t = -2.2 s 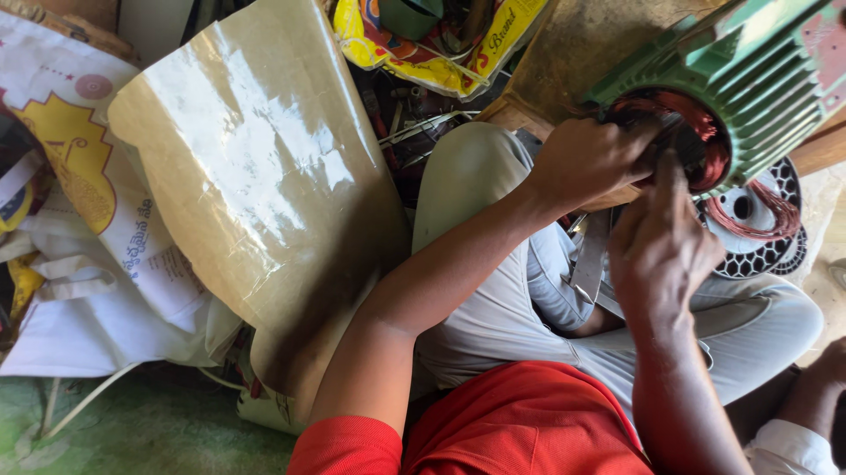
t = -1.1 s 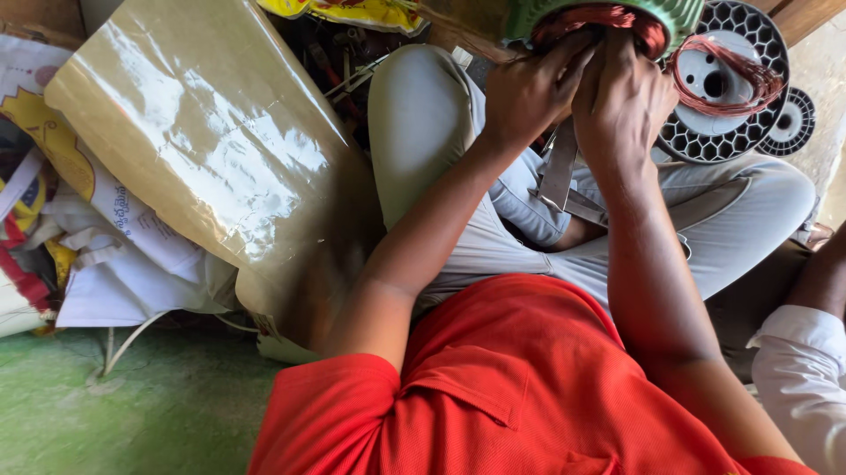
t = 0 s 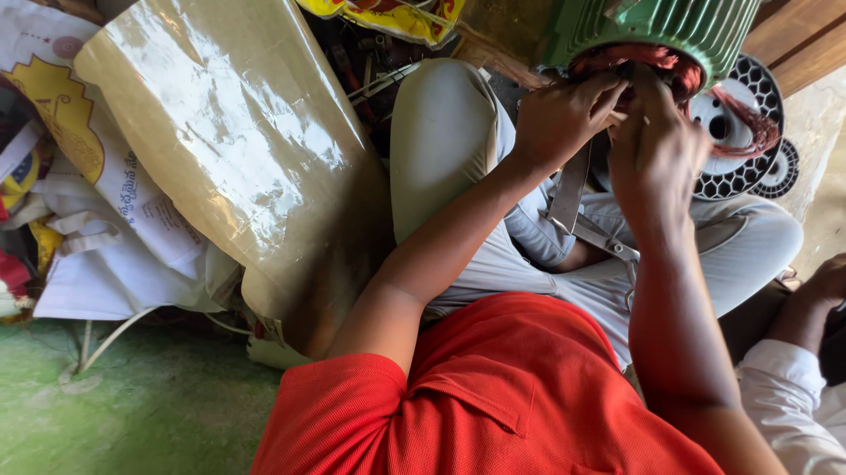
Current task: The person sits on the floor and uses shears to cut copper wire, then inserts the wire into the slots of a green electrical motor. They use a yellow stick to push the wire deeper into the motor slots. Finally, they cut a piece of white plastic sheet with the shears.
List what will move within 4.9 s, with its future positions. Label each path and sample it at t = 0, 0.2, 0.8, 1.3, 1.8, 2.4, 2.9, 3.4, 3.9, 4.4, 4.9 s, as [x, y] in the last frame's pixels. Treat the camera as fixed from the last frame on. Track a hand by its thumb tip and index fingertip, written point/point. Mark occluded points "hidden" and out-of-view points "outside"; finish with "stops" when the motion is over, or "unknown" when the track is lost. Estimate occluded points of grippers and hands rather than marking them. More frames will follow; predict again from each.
thin yellow stick: hidden hidden [627, 74] [645, 116] [635, 94] [622, 69] [656, 149] [640, 142] [651, 152] [656, 146] [627, 126]
left hand: [618, 99]/[616, 82] [617, 92]/[621, 75] [618, 93]/[615, 80] [614, 88]/[616, 70] [613, 95]/[628, 67] [617, 92]/[619, 67] [617, 88]/[625, 71] [618, 86]/[623, 67] [628, 100]/[626, 63] [616, 98]/[623, 68] [611, 96]/[616, 73]
right hand: [642, 102]/[630, 81] [635, 93]/[641, 82] [623, 115]/[623, 97] [661, 96]/[638, 73] [623, 93]/[636, 76] [607, 107]/[624, 91] [651, 87]/[648, 64] [640, 76]/[626, 69] [656, 85]/[639, 66] [639, 65]/[631, 51] [629, 73]/[625, 77]

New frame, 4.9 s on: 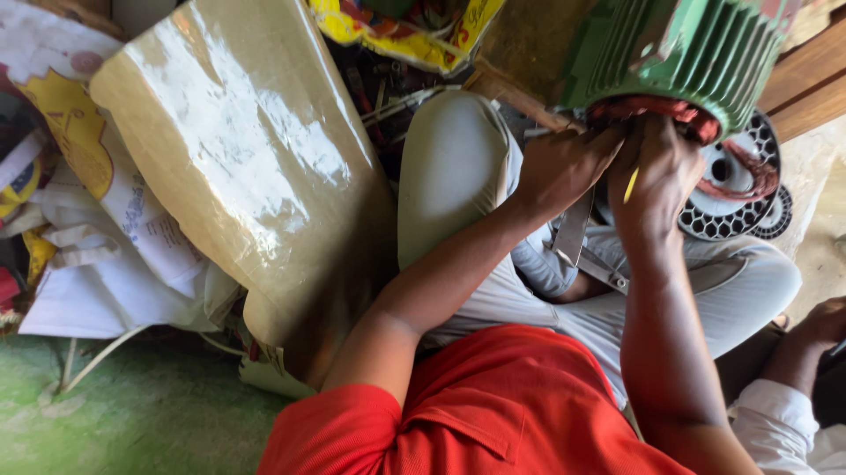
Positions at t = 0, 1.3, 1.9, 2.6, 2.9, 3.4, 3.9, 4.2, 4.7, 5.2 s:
thin yellow stick: [633, 178] [650, 183] [652, 213] [625, 180] [612, 190] [617, 200] [657, 197] [659, 191] [645, 201] [603, 221]
right hand: [639, 129]/[634, 132] [654, 127]/[643, 129] [648, 160]/[635, 142] [632, 136]/[634, 137] [623, 151]/[626, 136] [622, 153]/[619, 156] [651, 139]/[636, 135] [647, 145]/[638, 135] [646, 141]/[636, 130] [614, 157]/[623, 131]

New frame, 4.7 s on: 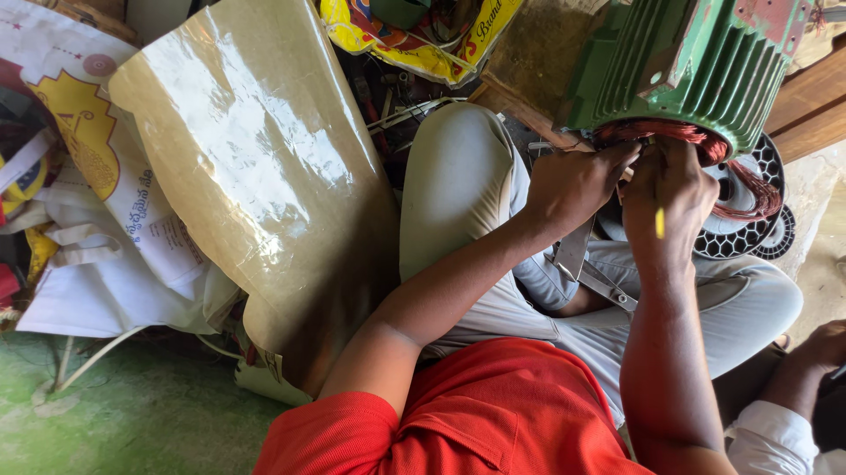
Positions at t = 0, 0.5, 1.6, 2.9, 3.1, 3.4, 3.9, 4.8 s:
thin yellow stick: [660, 211] [617, 230] [659, 210] [664, 215] [674, 220] [679, 223] [687, 239] [668, 240]
left hand: [632, 159]/[639, 144] [626, 168]/[633, 149] [625, 156]/[631, 155] [635, 159]/[640, 141] [627, 159]/[634, 143] [630, 156]/[638, 141] [610, 165]/[623, 152] [615, 168]/[636, 151]
right hand: [662, 152]/[652, 141] [629, 167]/[639, 142] [672, 144]/[660, 150] [662, 163]/[648, 143] [680, 182]/[670, 162] [666, 162]/[670, 145] [696, 168]/[698, 158] [664, 176]/[669, 165]

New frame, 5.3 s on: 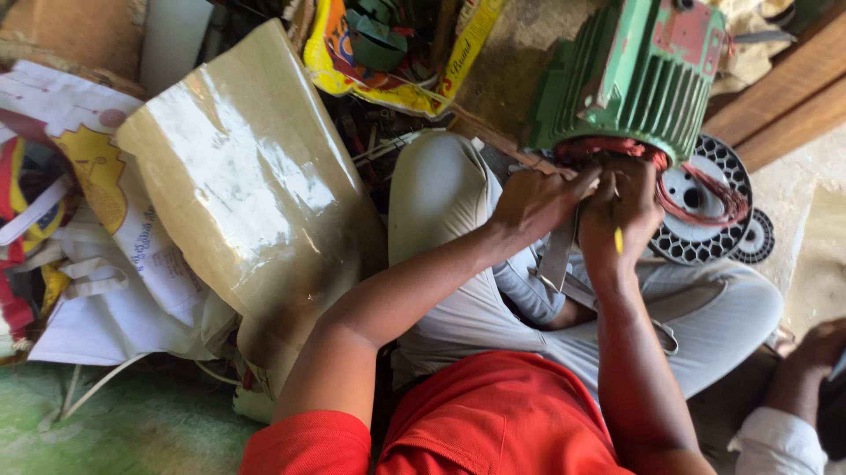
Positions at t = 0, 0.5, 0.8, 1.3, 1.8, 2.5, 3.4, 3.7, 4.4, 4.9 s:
green electric motor: [628, 86] [628, 86] [628, 86] [628, 86] [628, 86] [628, 86] [628, 86] [628, 86] [657, 92] [623, 90]
thin yellow stick: [617, 231] [609, 228] [613, 217] [603, 227] [626, 243] [603, 233] [599, 229] [599, 237] [621, 318] [579, 337]
left hand: [577, 186]/[598, 160] [579, 185]/[593, 161] [576, 183]/[592, 154] [584, 182]/[590, 158] [589, 197]/[588, 160] [585, 197]/[587, 163] [580, 196]/[589, 158] [574, 209]/[584, 165] [610, 174]/[573, 100] [531, 129]/[533, 57]
right hand: [612, 173]/[613, 167] [605, 168]/[608, 159] [610, 156]/[611, 154] [605, 170]/[605, 157] [628, 182]/[626, 168] [603, 170]/[605, 156] [601, 165]/[601, 160] [601, 172]/[612, 156] [602, 287]/[607, 282] [568, 308]/[576, 304]

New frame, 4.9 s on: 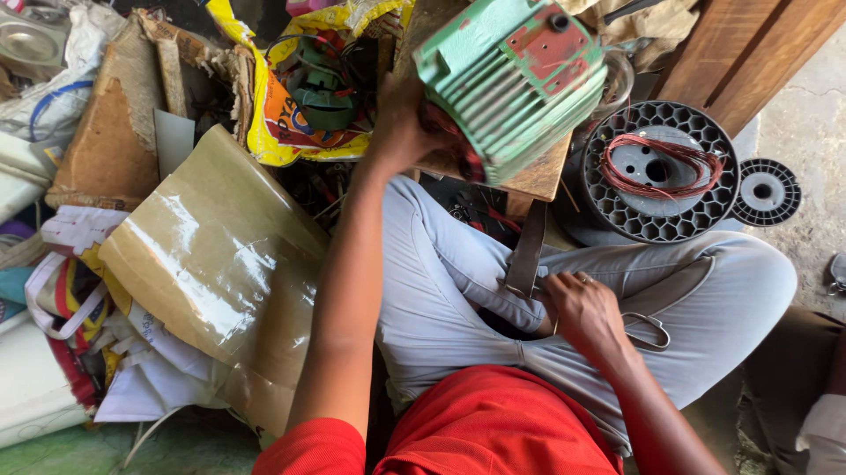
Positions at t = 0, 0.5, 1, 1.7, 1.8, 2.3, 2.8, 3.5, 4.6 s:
green electric motor: [509, 86] [507, 97] [557, 78] stops
thin yellow stick: [555, 323] [530, 277] [491, 280] [542, 294] stops
large metal shears: [608, 321] [608, 321] [608, 321] [547, 287] [549, 283] [560, 292] [566, 284] [673, 308] [644, 313]
glossy brown sheet: [225, 280] [225, 280] [225, 280] [225, 280] [196, 310] [206, 294] [194, 258] [168, 177] [210, 160]
left hand: [455, 141]/[434, 83] [459, 84]/[432, 31] [473, 270]/[472, 262] [224, 281]/[199, 274] [176, 307]/[86, 309] [120, 310]/[95, 314] unknown
right hand: [541, 296]/[550, 291] [524, 317]/[527, 298] [502, 322]/[498, 301] [567, 315]/[578, 289] [572, 317]/[582, 289] [580, 325]/[593, 290] [582, 323]/[591, 276] [684, 366]/[711, 302] [696, 394]/[646, 300]

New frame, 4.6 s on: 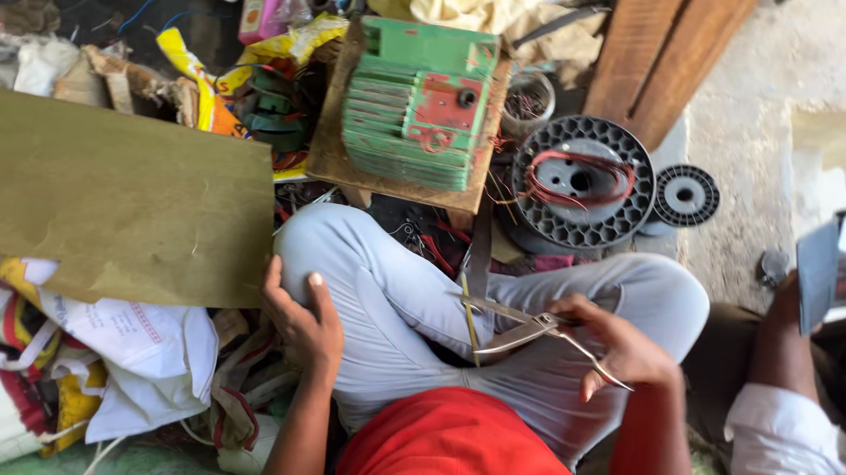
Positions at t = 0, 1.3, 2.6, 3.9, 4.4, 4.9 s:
large metal shears: [545, 323] [506, 295] [523, 322] [517, 330] stops
white plastic sheet: hidden outside [251, 304] [230, 273] [205, 280] [207, 278]
left hand: [315, 279]/[277, 263] outside [121, 294]/[109, 289] [231, 283]/[197, 276] [103, 342]/[96, 357] [108, 340]/[106, 355]
right hand: [586, 400]/[549, 311] [527, 352]/[510, 314] [539, 383]/[520, 325] [441, 268]/[436, 258] [446, 210]/[443, 193] [439, 224]/[434, 209]

